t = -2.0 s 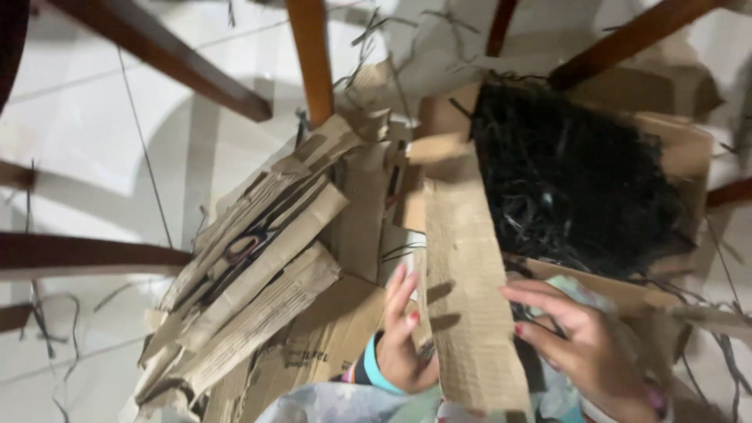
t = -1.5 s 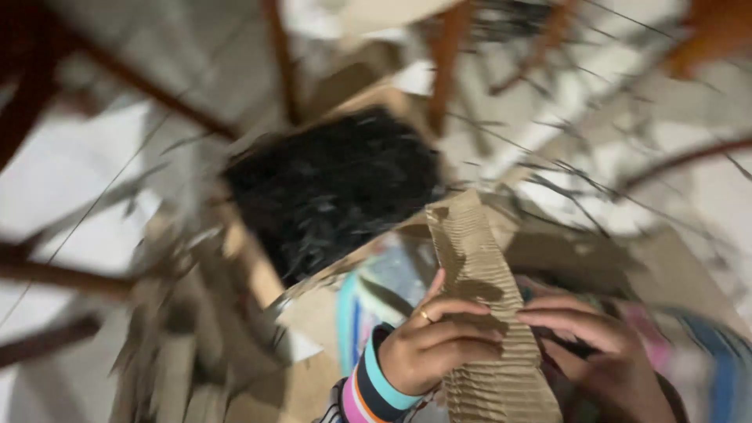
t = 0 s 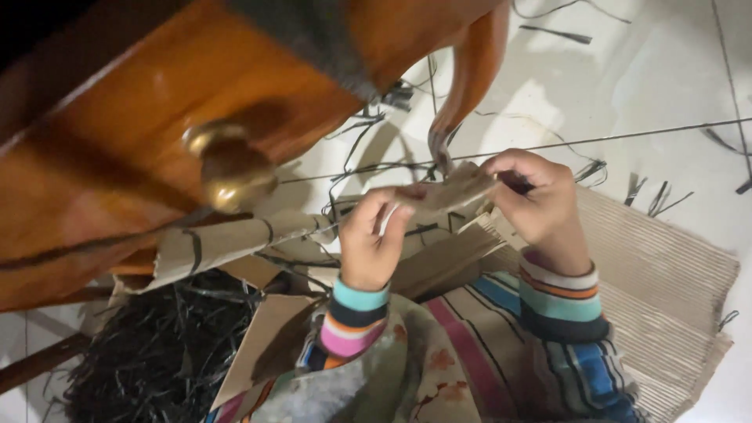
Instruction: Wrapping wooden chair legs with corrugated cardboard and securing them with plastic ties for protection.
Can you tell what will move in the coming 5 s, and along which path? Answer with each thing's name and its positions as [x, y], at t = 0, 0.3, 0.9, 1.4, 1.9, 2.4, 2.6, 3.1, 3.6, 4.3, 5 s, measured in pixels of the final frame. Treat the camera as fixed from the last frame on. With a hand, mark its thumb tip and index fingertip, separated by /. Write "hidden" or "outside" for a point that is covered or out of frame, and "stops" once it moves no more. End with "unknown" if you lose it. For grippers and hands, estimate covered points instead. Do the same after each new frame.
corrugated cardboard strip: [444, 195] [389, 234] [436, 238] [462, 239] [465, 233] [463, 200] [447, 181] [468, 128] [472, 86] [429, 183] [429, 224]
black plastic tie: hidden hidden [450, 232] [554, 230] [535, 231] [524, 206] [504, 195] [516, 165] [504, 117] [483, 183] [481, 222]
left hand: [412, 200]/[414, 197] [408, 272]/[381, 241] [425, 264]/[426, 262] [392, 242]/[397, 233] [404, 251]/[412, 236] [451, 248]/[439, 225] [444, 237]/[430, 233] [423, 205]/[405, 181] [452, 125]/[426, 87] [427, 192]/[414, 166] [383, 215]/[381, 214]
right hand: [476, 175]/[480, 172] [435, 218]/[437, 221] [435, 251]/[439, 227] [520, 236]/[517, 228] [484, 252]/[479, 202] [479, 217]/[495, 207] [466, 190]/[478, 181] [485, 130]/[492, 137] [483, 96]/[494, 76] [441, 166]/[453, 166] [462, 216]/[478, 201]

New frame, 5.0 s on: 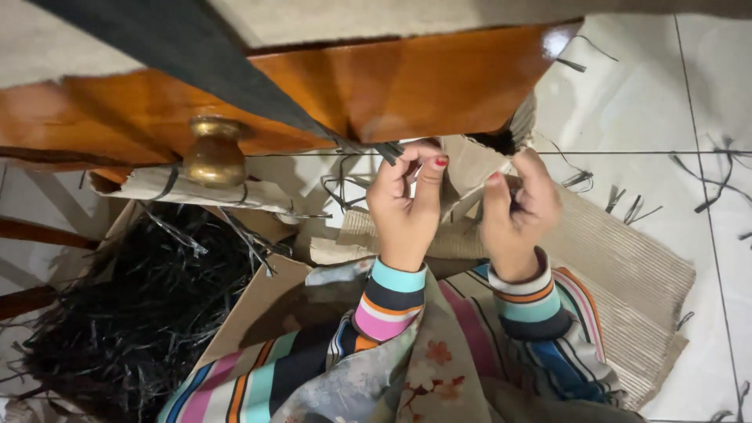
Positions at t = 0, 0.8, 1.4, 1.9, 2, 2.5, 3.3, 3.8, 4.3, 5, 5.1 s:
corrugated cardboard strip: [472, 170] [475, 163] [464, 165] [466, 162] [464, 161] [459, 158] [477, 145] [472, 151] [471, 144] stops
black plastic tie: [523, 167] [524, 203] [530, 190] [552, 155] [556, 149] [521, 132] [404, 158] [428, 148] [528, 173] [507, 193] [513, 185]
left hand: [438, 153]/[436, 152] [451, 173]/[435, 146] [446, 139]/[449, 138] [447, 137]/[453, 118] [444, 135]/[445, 139] [440, 131]/[449, 125] [446, 130]/[434, 141] [421, 171]/[428, 170] [462, 167]/[488, 159] [490, 178]/[498, 161] [478, 174]/[498, 162]
right hand: [498, 170]/[514, 158] [483, 182]/[506, 147] [492, 155]/[488, 143] [553, 161]/[533, 124] [565, 158]/[545, 119] [532, 141]/[531, 147] [451, 137]/[477, 137] [452, 135]/[472, 129] [475, 141]/[469, 133] [523, 205]/[524, 171] [551, 209]/[542, 168]

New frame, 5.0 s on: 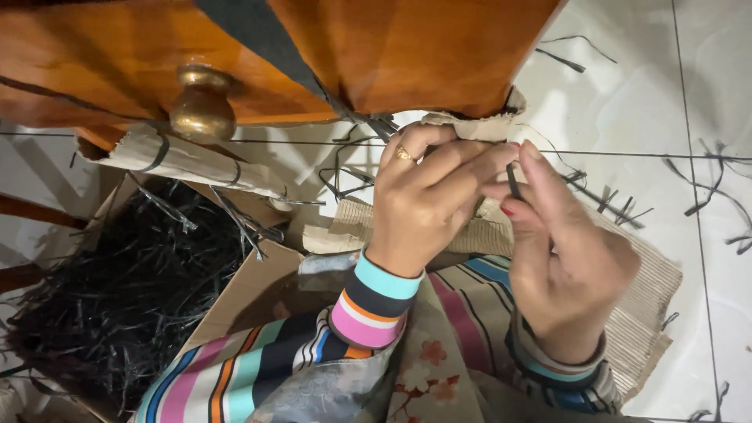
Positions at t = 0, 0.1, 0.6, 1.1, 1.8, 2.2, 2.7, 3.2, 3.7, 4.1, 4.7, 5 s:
corrugated cardboard strip: [484, 129] [485, 128] [483, 133] [480, 138] [479, 135] [472, 140] stops
black plastic tie: [517, 179] [524, 171] [494, 181] [510, 169] [501, 168] [472, 168] [480, 159] [474, 154] [487, 152] [478, 157] [488, 156] [508, 155]
left hand: [500, 163]/[510, 145] [488, 158]/[509, 147] [484, 171]/[504, 160] [485, 187]/[504, 183] [461, 183]/[491, 194] [430, 168]/[443, 173] [420, 146]/[421, 144] [440, 155]/[431, 138] [438, 157]/[446, 162] [433, 150]/[442, 152] [471, 168]/[478, 174] [493, 172]/[482, 159]
right hand: [533, 191]/[537, 154] [561, 196]/[555, 153] [494, 162]/[494, 162] [526, 175]/[517, 150] [499, 178]/[509, 142] [508, 171]/[516, 168] [542, 183]/[554, 183] [518, 136]/[503, 144] [533, 144]/[526, 155] [522, 142]/[512, 150] [509, 138]/[498, 147] [548, 170]/[544, 157]

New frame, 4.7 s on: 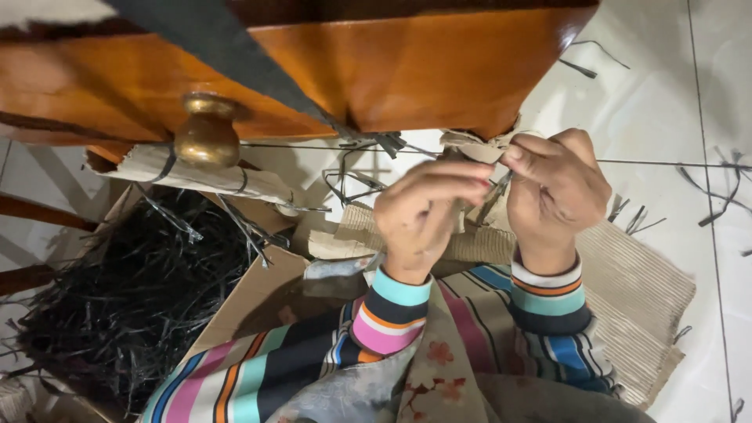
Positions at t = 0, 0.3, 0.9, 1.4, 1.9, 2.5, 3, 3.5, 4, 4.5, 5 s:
black plastic tie: [496, 165] [516, 164] [505, 170] [493, 166] [488, 163] [488, 169] [487, 174] [492, 172] [491, 167] [502, 156] [502, 156]
left hand: [478, 178]/[486, 184] [501, 182]/[490, 169] [491, 184]/[495, 178] [481, 179]/[463, 159] [476, 190]/[441, 142] [472, 184]/[425, 153] [473, 199]/[407, 178] [479, 191]/[414, 165] [458, 180]/[395, 194] [376, 247]/[370, 232] [365, 319]/[374, 299]
right hand: [518, 147]/[507, 156] [558, 180]/[554, 166] [506, 175]/[513, 184] [501, 167]/[498, 177] [505, 165]/[494, 174] [497, 172]/[498, 173] [496, 176]/[502, 172] [492, 174]/[499, 175] [527, 165]/[540, 170] [488, 260]/[489, 240] [368, 240]/[365, 233]

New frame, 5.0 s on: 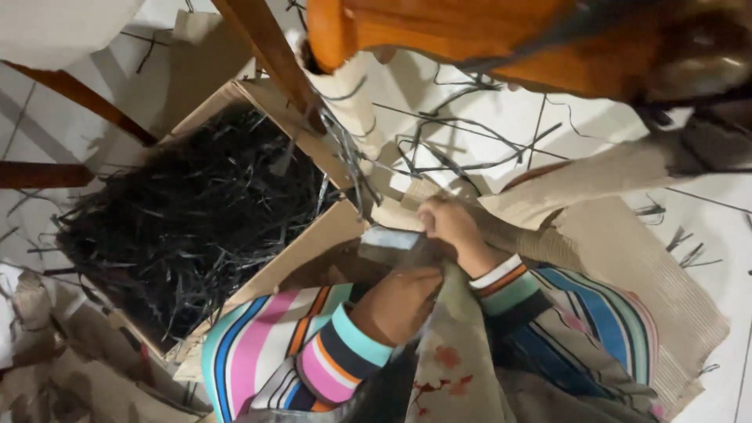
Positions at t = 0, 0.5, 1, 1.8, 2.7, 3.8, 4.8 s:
black plastic tie: hidden [430, 170] [432, 186] [691, 225] [711, 197] [652, 211] [605, 198]
left hand: [439, 296]/[449, 279] [430, 297]/[440, 279] [423, 284]/[440, 259] [556, 201]/[561, 196] [566, 138]/[574, 129] [611, 204]/[628, 209] [601, 184]/[607, 174]
right hand: [424, 220]/[421, 212] [456, 187]/[450, 186] [461, 201]/[459, 201] [711, 248]/[703, 249] [678, 165]/[689, 171] [619, 229]/[609, 234] [620, 203]/[607, 202]

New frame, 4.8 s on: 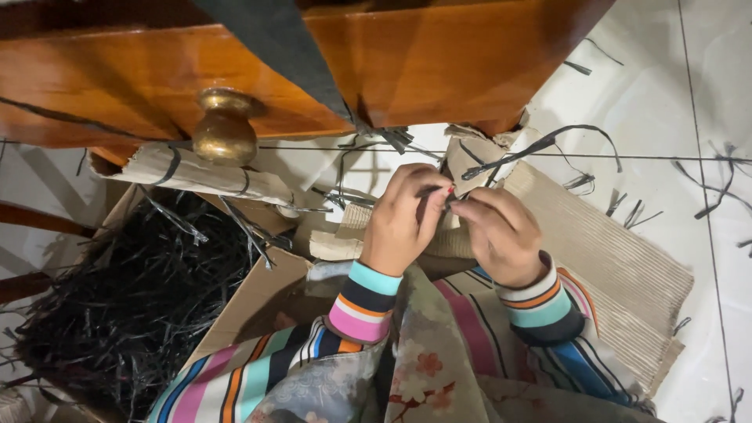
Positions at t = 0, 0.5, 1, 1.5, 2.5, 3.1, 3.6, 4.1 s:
black plastic tie: [454, 200] [446, 197] [448, 201] [447, 193] [478, 192] [457, 199] stops
left hand: [445, 188]/[448, 177] [413, 193]/[408, 177] [441, 210]/[444, 209] [394, 195]/[404, 190] [450, 200]/[461, 198] [447, 200]/[440, 193] [447, 202]/[438, 198] [447, 208]/[414, 175]
right hand: [471, 200]/[457, 203] [464, 207]/[459, 216] [459, 219]/[456, 216] [496, 185]/[481, 192] [468, 228]/[470, 225] [471, 199]/[461, 204] [475, 194]/[460, 199] [460, 203]/[461, 207]

